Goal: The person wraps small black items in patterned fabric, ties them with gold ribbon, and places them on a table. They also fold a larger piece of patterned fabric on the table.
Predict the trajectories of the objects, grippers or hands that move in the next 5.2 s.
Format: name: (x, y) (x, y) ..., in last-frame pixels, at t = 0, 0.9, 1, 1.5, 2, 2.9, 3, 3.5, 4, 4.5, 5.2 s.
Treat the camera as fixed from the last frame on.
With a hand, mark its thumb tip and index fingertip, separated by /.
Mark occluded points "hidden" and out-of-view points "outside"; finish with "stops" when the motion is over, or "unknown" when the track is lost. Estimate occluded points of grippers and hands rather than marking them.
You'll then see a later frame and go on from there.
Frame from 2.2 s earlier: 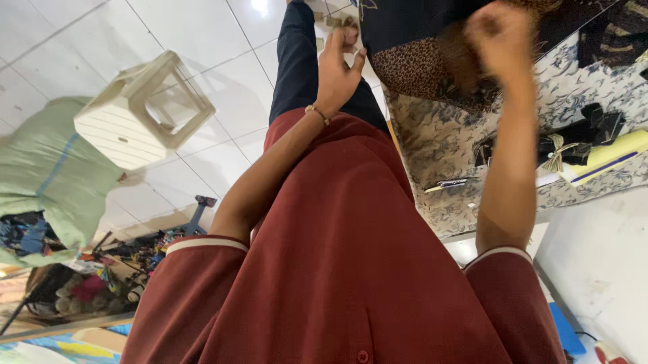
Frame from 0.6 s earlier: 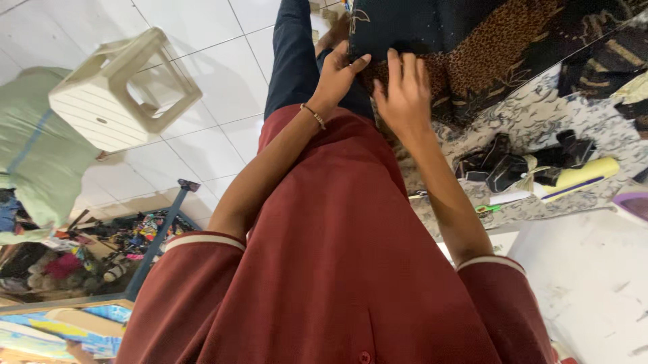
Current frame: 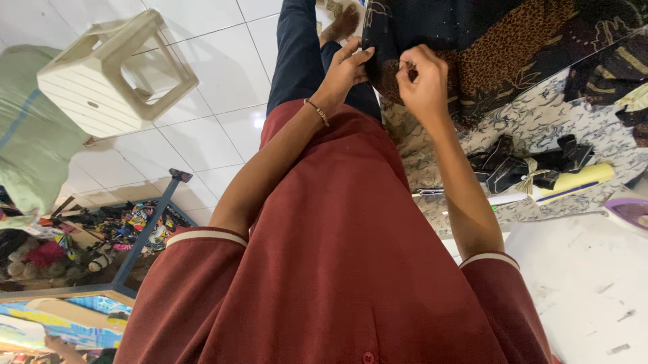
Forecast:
dark batik fabric with brown spotted band: (471, 51) (472, 41) (470, 41) (470, 44) (461, 44) (446, 34) (447, 33) (439, 29) (433, 29) (452, 24) (472, 32)
left hand: (370, 52)/(371, 53) (369, 48)/(372, 56) (370, 49)/(371, 58) (368, 53)/(360, 65) (365, 50)/(363, 58) (361, 49)/(357, 35) (361, 50)/(354, 36) (360, 49)/(366, 45) (359, 51)/(358, 37) (357, 47)/(351, 35) (363, 38)/(369, 44)
right hand: (403, 64)/(404, 62) (384, 72)/(396, 52) (382, 65)/(390, 52) (400, 60)/(400, 59) (592, 8)/outside (456, 28)/outside (452, 27)/outside (458, 18)/(512, 1) (455, 21)/(487, 28) (494, 8)/outside (377, 61)/(383, 45)

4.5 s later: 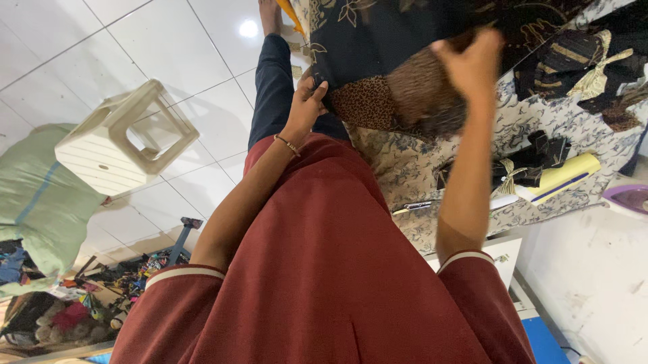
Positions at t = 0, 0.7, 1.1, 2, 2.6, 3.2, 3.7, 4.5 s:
dark batik fabric with brown spotted band: (405, 61) (421, 66) (425, 66) (430, 69) (431, 70) (419, 62) (432, 68) (415, 70)
left hand: (324, 83)/(319, 73) (329, 75)/(335, 80) (330, 76)/(339, 81) (336, 77)/(346, 83) (338, 81)/(335, 98) (340, 78)/(343, 95) (346, 81)/(339, 99) (334, 80)/(324, 98)
right hand: (438, 46)/(476, 36) (343, 94)/(346, 81) (360, 85)/(356, 86) (358, 92)/(368, 79) (368, 81)/(368, 82) (481, 47)/(483, 54) (363, 88)/(365, 85) (453, 58)/(451, 59)

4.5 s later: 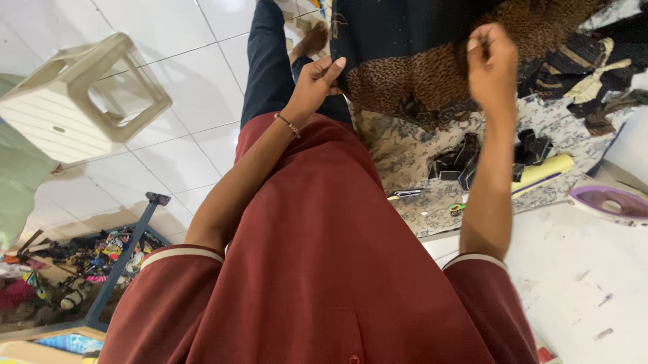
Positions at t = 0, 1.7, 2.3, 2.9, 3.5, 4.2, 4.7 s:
dark batik fabric with brown spotted band: (430, 53) (466, 44) (447, 47) (465, 35) (448, 35) (456, 23) (447, 24)
left hand: (342, 60)/(330, 79) (369, 28)/(347, 29) (355, 50)/(348, 55) (358, 39)/(345, 25) (355, 54)/(367, 26) (383, 28)/(378, 16) (358, 25)/outside
right hand: (472, 42)/(470, 43) (615, 8)/outside (372, 66)/(375, 50) (392, 51)/(393, 47) (545, 3)/(555, 0) (411, 47)/(423, 57) (457, 15)/(473, 42)

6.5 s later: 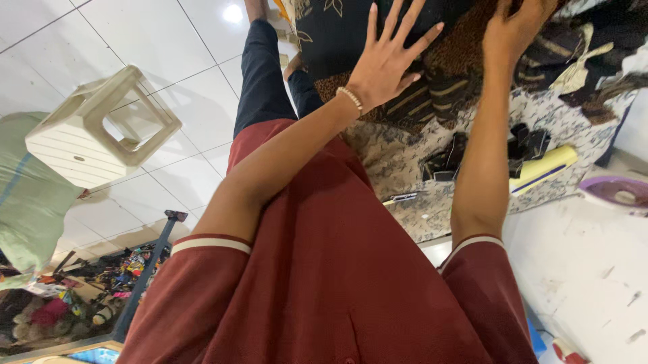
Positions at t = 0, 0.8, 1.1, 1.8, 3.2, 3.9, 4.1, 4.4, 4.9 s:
dark batik fabric with brown spotted band: (425, 51) (430, 53) (432, 52) (423, 50) (424, 53) (461, 32) (462, 16) (463, 23) (463, 50)
left hand: (418, 65)/(442, 21) (407, 67)/(413, 24) (353, 62)/(315, 20) (317, 45)/(306, 31) (299, 28)/(297, 34) (411, 72)/(410, 45) (429, 61)/(433, 31) (440, 32)/(437, 14) (344, 47)/(341, 41)
right hand: outside (532, 11)/outside (410, 52)/(418, 41) (364, 69)/(367, 68) (357, 82)/(355, 72) (444, 60)/(448, 61) (473, 21)/(467, 53) (465, 30)/(483, 34) (367, 86)/(380, 62)

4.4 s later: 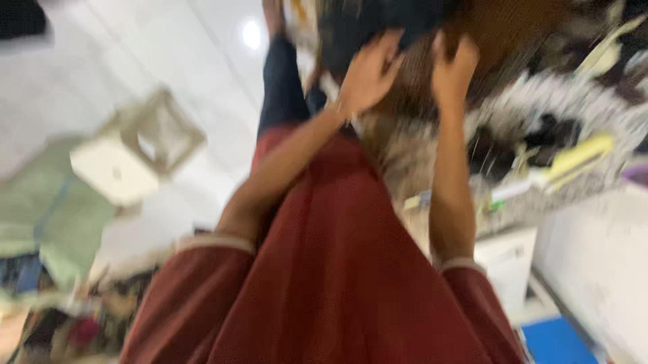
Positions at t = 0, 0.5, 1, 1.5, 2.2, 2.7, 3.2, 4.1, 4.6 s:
dark batik fabric with brown spotted band: (425, 42) (428, 65) (434, 67) (428, 60) (466, 65) (458, 63) (451, 64) (427, 55) (423, 63)
left hand: (402, 51)/(398, 37) (323, 74)/(319, 69) (328, 75)/(326, 73) (375, 86)/(363, 86) (458, 99)/(463, 77) (367, 77)/(368, 68) (343, 64)/(339, 61) (397, 95)/(402, 73) (309, 101)/(311, 97)
right hand: (429, 49)/(449, 50) (348, 105)/(356, 83) (367, 96)/(368, 88) (384, 91)/(383, 86) (492, 68)/(490, 76) (432, 73)/(452, 59) (382, 92)/(382, 80) (436, 71)/(440, 64) (355, 98)/(354, 88)

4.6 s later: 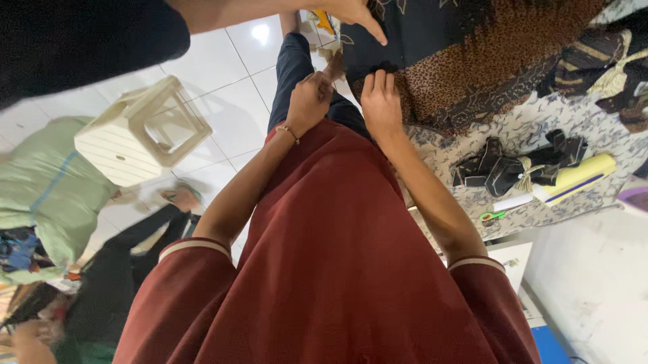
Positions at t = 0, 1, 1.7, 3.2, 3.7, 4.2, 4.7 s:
dark batik fabric with brown spotted band: (451, 56) (439, 52) (420, 40) (442, 17) (452, 39) (470, 42) (484, 45)
left hand: (326, 91)/(328, 87) (343, 74)/(343, 57) (384, 68)/(392, 36) (365, 41)/(358, 55) (354, 39)/(358, 63) (353, 36)/(364, 48) (358, 31)/(378, 65)
right hand: (374, 91)/(374, 80) (380, 84)/(380, 81) (425, 48)/(426, 52) outside unknown

